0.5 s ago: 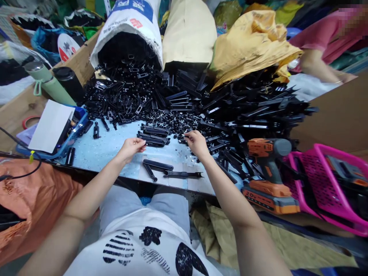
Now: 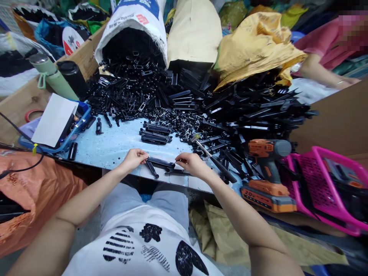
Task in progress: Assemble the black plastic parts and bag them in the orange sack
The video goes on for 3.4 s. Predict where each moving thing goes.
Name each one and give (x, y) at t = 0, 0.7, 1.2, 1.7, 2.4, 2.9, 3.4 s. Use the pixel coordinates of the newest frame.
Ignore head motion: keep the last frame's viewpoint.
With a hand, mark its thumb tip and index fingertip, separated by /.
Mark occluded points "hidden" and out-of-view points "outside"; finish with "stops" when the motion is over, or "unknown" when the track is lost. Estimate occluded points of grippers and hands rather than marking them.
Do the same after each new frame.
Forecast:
small hammer with black grip: (214, 160) (214, 160) (214, 160) (214, 160) (213, 160) (183, 161) (203, 158)
left hand: (151, 155)/(147, 156) (152, 167)/(150, 171) (154, 169)/(152, 171) (153, 170)/(151, 170) (162, 176)/(161, 166) (170, 186)/(167, 164) (169, 185)/(167, 164)
right hand: (178, 162)/(175, 162) (152, 166)/(148, 155) (151, 166)/(147, 155) (149, 166)/(146, 156) (206, 157)/(210, 151) (183, 162)/(183, 168) (201, 156)/(201, 164)

